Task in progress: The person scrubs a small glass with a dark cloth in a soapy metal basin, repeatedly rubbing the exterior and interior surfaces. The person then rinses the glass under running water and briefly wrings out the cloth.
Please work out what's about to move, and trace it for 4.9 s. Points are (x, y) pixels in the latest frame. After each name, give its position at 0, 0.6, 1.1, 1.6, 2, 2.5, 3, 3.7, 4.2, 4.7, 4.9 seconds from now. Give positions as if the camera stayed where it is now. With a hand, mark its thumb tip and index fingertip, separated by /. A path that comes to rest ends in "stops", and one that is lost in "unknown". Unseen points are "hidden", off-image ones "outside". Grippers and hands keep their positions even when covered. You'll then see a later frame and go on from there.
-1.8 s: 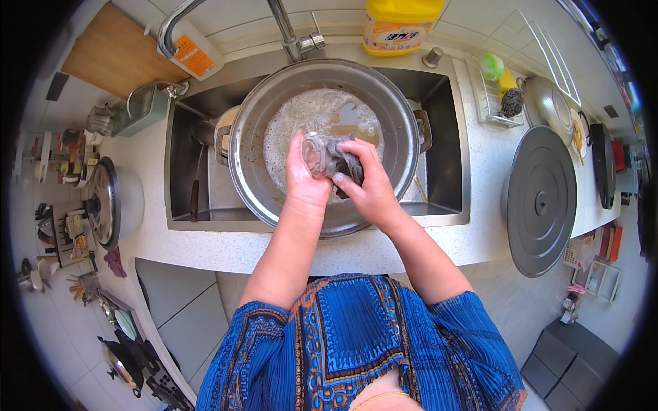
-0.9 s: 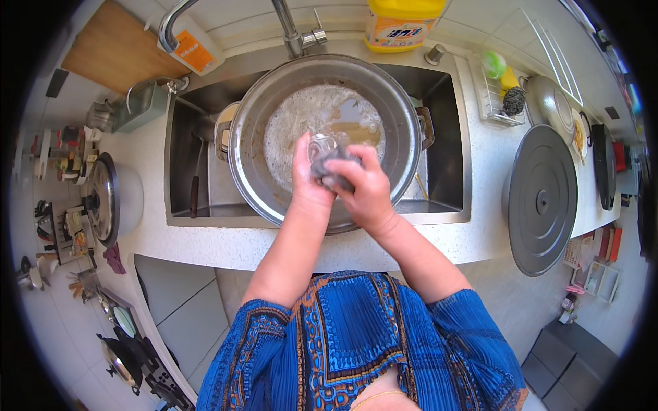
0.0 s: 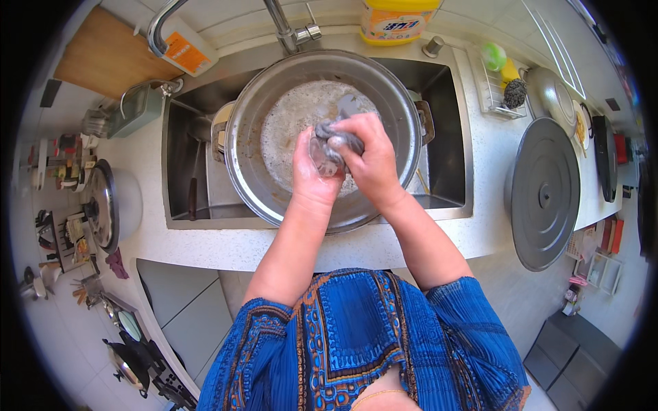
small clear glass: (324, 157) (323, 157) (317, 144) (325, 160) (323, 159) (318, 146) (326, 164) (337, 168) (318, 150) (331, 166) (323, 151)
dark gray dishcloth: (340, 141) (340, 139) (330, 165) (344, 146) (343, 145) (335, 166) (343, 145) (347, 136) (343, 160) (346, 140) (344, 164)
left hand: (302, 127)/(325, 123) (301, 127)/(324, 125) (297, 126)/(319, 124) (303, 131)/(325, 128) (304, 128)/(327, 126) (302, 125)/(325, 126) (312, 128)/(330, 128) (312, 129)/(333, 130) (304, 126)/(329, 126) (311, 129)/(335, 134) (314, 126)/(336, 129)
right hand: (333, 153)/(335, 135) (328, 154)/(333, 135) (327, 165)/(328, 150) (333, 158)/(335, 141) (334, 158)/(336, 138) (330, 169)/(332, 153) (336, 149)/(338, 134) (340, 146)/(340, 131) (335, 159)/(337, 145) (335, 149)/(340, 136) (336, 155)/(342, 142)

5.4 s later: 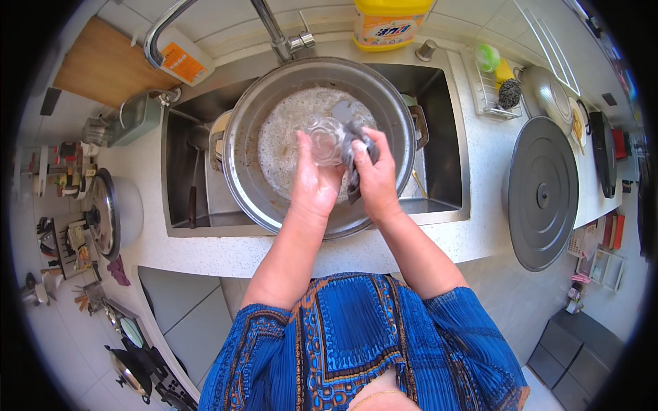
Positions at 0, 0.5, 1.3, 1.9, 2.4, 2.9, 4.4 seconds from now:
small clear glass: (327, 142) (330, 169) (340, 177) (329, 170) (324, 165) (327, 158) (333, 157)
dark gray dishcloth: (359, 152) (353, 157) (348, 144) (345, 152) (357, 156) (355, 157) (365, 158)
left hand: (296, 131)/(325, 127) (318, 138)/(329, 137) (313, 137)/(336, 138) (309, 135)/(331, 137) (307, 133)/(329, 135) (299, 131)/(328, 128) (306, 141)/(328, 135)
right hand: (355, 144)/(357, 134) (342, 154)/(344, 145) (338, 145)/(340, 139) (334, 156)/(340, 144) (345, 153)/(349, 140) (341, 159)/(352, 127) (356, 152)/(357, 140)

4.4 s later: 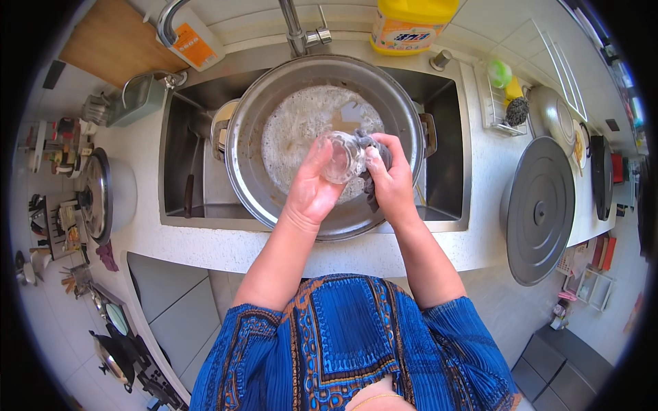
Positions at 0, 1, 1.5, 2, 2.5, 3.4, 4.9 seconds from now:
small clear glass: (340, 157) (328, 162) (327, 163) (325, 161) (328, 159) (325, 160) (330, 163)
dark gray dishcloth: (373, 161) (364, 166) (366, 168) (359, 167) (345, 162) (371, 167) (366, 173)
left hand: (315, 138)/(337, 134) (309, 131)/(328, 135) (307, 131)/(329, 131) (306, 130)/(330, 131) (310, 134)/(337, 136) (302, 132)/(318, 137) (312, 130)/(332, 136)
right hand: (365, 154)/(367, 142) (370, 156)/(368, 142) (364, 165)/(365, 147) (355, 172)/(361, 154) (341, 170)/(342, 152) (368, 160)/(369, 146) (362, 170)/(364, 154)

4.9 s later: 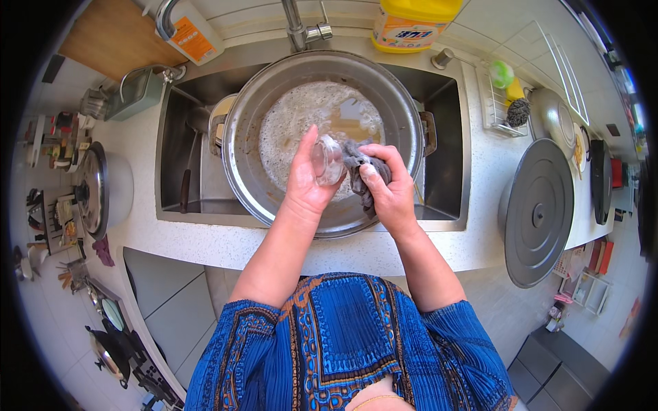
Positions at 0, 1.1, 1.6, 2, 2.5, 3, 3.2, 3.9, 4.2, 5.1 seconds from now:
small clear glass: (328, 160) (286, 158) (264, 160) (286, 156) (316, 151) (324, 150) (324, 151) (331, 152) (328, 153) (339, 153)
dark gray dishcloth: (365, 172) (336, 170) (308, 174) (310, 162) (365, 166) (369, 165) (368, 166) (372, 166) (368, 166) (376, 137)
left hand: (311, 127)/(331, 133) (264, 121)/(284, 131) (244, 118)/(263, 131) (265, 120)/(302, 122) (293, 111)/(320, 119) (305, 111)/(323, 122) (308, 111)/(330, 121) (313, 112)/(339, 120) (311, 113)/(339, 117) (325, 116)/(343, 119)
right hand: (360, 168)/(363, 152) (343, 151)/(339, 138) (304, 170)/(315, 146) (304, 169)/(312, 134) (360, 161)/(366, 135) (363, 164)/(369, 141) (362, 164)/(367, 142) (365, 166)/(376, 149) (362, 169)/(373, 151) (374, 123)/(372, 117)

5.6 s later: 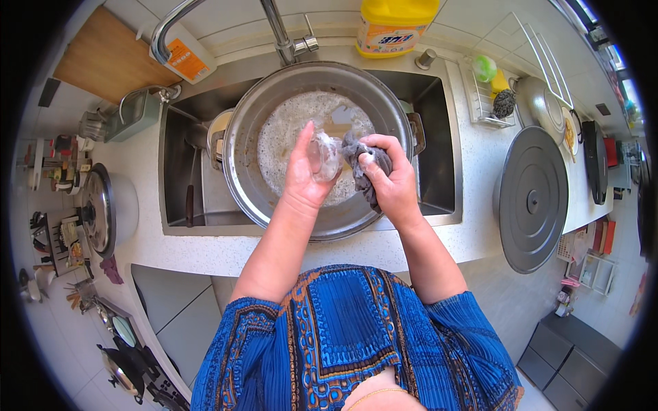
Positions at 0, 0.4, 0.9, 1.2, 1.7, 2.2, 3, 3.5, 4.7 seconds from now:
small clear glass: (325, 157) (322, 158) (321, 158) (321, 159) (320, 158) (319, 157) (321, 156) (323, 158) (324, 141)
right hand: (361, 159)/(365, 144) (359, 163)/(363, 147) (356, 164)/(360, 147) (356, 163)/(362, 147) (354, 165)/(361, 147) (351, 165)/(358, 150) (349, 165)/(357, 151) (355, 164)/(364, 149) (346, 161)/(354, 147)

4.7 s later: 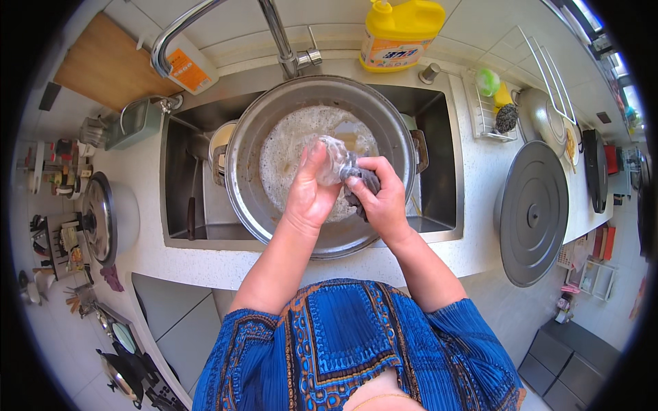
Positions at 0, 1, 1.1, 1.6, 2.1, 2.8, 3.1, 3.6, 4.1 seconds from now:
small clear glass: (328, 160) (324, 171) (324, 172) (325, 173) (323, 171) (326, 168) (325, 170) (333, 177) (333, 170)
dark gray dishcloth: (360, 184) (363, 183) (363, 184) (363, 184) (343, 180) (366, 167) (368, 169) (356, 163) (372, 159)
right hand: (350, 180)/(357, 166) (353, 181)/(358, 165) (353, 181)/(359, 165) (354, 181)/(361, 166) (336, 188)/(340, 174) (360, 161)/(361, 144) (362, 166)/(366, 145) (346, 159)/(350, 143) (365, 153)/(369, 135)

